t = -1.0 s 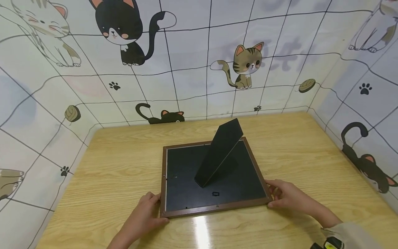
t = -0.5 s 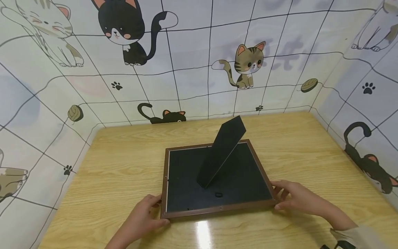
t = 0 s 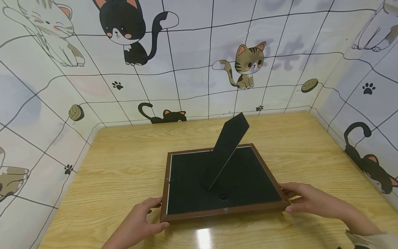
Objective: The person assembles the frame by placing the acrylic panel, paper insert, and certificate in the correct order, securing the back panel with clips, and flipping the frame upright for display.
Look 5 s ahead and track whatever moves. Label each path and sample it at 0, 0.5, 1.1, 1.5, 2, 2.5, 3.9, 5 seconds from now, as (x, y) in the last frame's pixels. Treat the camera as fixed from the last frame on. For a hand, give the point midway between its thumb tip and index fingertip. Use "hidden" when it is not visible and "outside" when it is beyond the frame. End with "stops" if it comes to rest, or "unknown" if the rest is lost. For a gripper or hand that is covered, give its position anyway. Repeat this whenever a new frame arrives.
brown wooden picture frame: (220, 181) (221, 182) (221, 178) (220, 175) (220, 169) (219, 165) (219, 152) (217, 161)
left hand: (169, 211) (169, 208) (164, 199) (161, 191) (159, 179) (157, 174) (159, 155) (155, 157)
right hand: (283, 196) (289, 196) (294, 187) (293, 180) (293, 169) (294, 162) (286, 148) (285, 147)

